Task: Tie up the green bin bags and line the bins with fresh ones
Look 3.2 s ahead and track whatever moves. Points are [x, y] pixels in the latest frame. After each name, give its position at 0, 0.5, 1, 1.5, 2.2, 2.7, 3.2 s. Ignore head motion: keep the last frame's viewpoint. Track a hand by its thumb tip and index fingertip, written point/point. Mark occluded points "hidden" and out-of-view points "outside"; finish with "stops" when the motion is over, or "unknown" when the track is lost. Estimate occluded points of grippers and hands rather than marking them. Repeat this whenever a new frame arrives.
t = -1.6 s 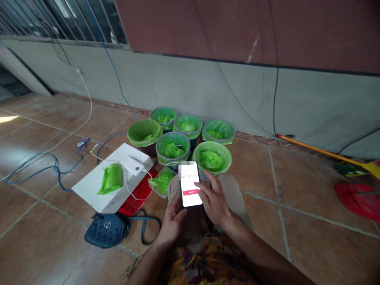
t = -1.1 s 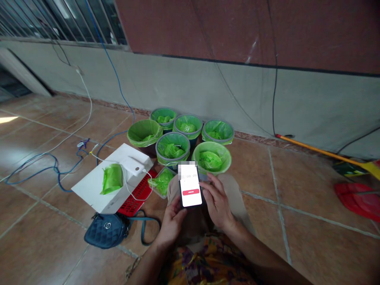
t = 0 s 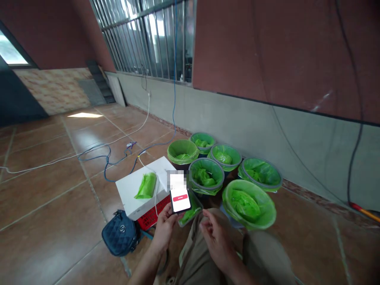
smartphone: [179, 192] [181, 192] [184, 192] [185, 187] [182, 177] [180, 178] [171, 181]
left hand: [180, 214]/[179, 201] [182, 213]/[182, 200] [186, 214]/[184, 200] [187, 206]/[186, 197] [186, 192]/[185, 184] [183, 192]/[183, 184] [174, 196]/[174, 188]
right hand: [202, 224]/[202, 211] [193, 214]/[194, 203] [192, 211]/[190, 204] [194, 206]/[196, 198] [196, 212]/[195, 203] [196, 212]/[194, 206] [200, 209]/[197, 205]

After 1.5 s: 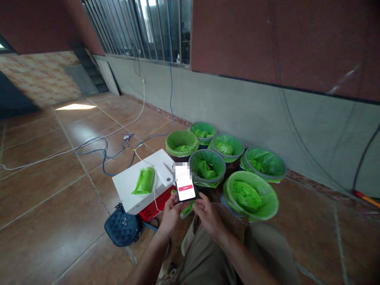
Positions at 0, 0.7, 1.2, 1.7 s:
smartphone: [185, 183] [182, 172] [179, 172] [169, 176]
left hand: [187, 204]/[186, 193] [186, 186]/[184, 178] [183, 186]/[182, 178] [173, 190]/[173, 182]
right hand: [194, 203]/[197, 193] [196, 208]/[195, 199] [196, 209]/[194, 202] [201, 205]/[197, 200]

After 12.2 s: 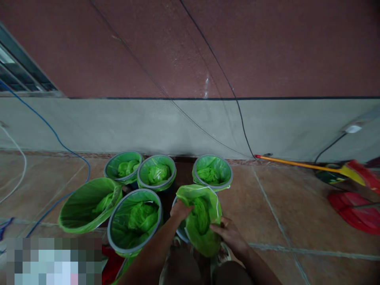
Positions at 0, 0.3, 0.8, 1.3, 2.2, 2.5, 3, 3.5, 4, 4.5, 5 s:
green drawstring bin bag: [201, 216] [205, 213] [201, 217] [200, 216] [202, 219] [204, 221] [205, 223] [203, 221] [204, 222] [203, 223] [198, 223]
left hand: [190, 209]/[183, 204] [175, 199]/[178, 200] [172, 210]/[169, 210] [190, 223]/[187, 227] [180, 228]/[182, 227] [192, 205]/[193, 205] [209, 207]/[208, 210] [209, 214]/[209, 212] [207, 209]/[207, 206] [203, 203]/[203, 208] [200, 208]/[198, 216]
right hand: [211, 227]/[210, 226] [229, 227]/[228, 230] [227, 221]/[229, 222] [213, 209]/[212, 203] [219, 200]/[220, 201] [215, 204]/[213, 202] [212, 209]/[209, 206] [210, 211]/[208, 203] [216, 211]/[212, 206] [214, 205]/[209, 201] [214, 198]/[214, 196]

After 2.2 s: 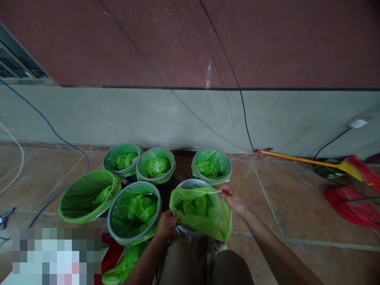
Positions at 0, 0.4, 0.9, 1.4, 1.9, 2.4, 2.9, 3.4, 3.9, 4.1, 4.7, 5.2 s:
green drawstring bin bag: [200, 211] [202, 213] [203, 215] [201, 213] [202, 214] [201, 214] [196, 215] [196, 217] [191, 221] [196, 219] stops
left hand: [179, 219]/[181, 218] [190, 198]/[192, 198] [207, 200]/[207, 202] [208, 206]/[207, 205] [205, 202]/[205, 199] [201, 196]/[201, 201] [199, 201]/[197, 208] [181, 184]/[188, 181] [197, 179]/[199, 171] [199, 193]/[203, 197] [211, 202]/[212, 209] [202, 199]/[204, 204]
right hand: [218, 193]/[219, 194] [214, 197]/[212, 195] [211, 202]/[207, 199] [208, 204]/[207, 196] [215, 203]/[210, 199] [213, 198]/[208, 194] [214, 192]/[213, 189] [222, 171]/[220, 167] [188, 192]/[190, 197] [197, 179]/[199, 188] [198, 158]/[194, 158] [209, 203]/[205, 197]

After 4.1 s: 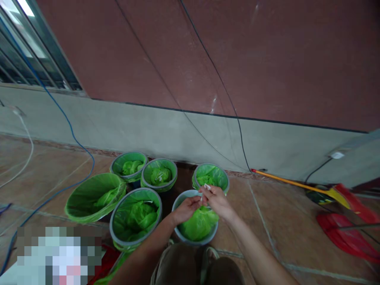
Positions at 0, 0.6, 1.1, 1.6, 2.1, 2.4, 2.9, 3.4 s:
left hand: [201, 200]/[204, 204] [211, 209]/[211, 216] [203, 206]/[204, 211] [201, 206]/[205, 205] [195, 204]/[195, 208] [196, 199]/[192, 207] [204, 208]/[203, 215] [203, 212]/[203, 213]
right hand: [201, 186]/[201, 194] [203, 169]/[199, 169] [209, 210]/[205, 204] unknown

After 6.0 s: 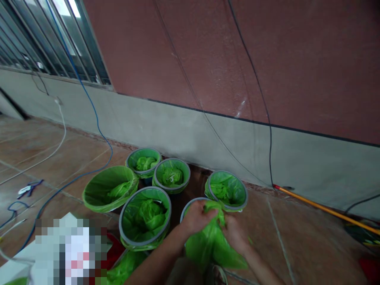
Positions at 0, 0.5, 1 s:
green drawstring bin bag: [211, 240] [212, 152] [196, 177]
left hand: [216, 212]/[214, 210] [196, 199]/[196, 199] [192, 207]/[192, 212]
right hand: [218, 219]/[214, 216] [218, 157]/[219, 153] [192, 185]/[191, 181]

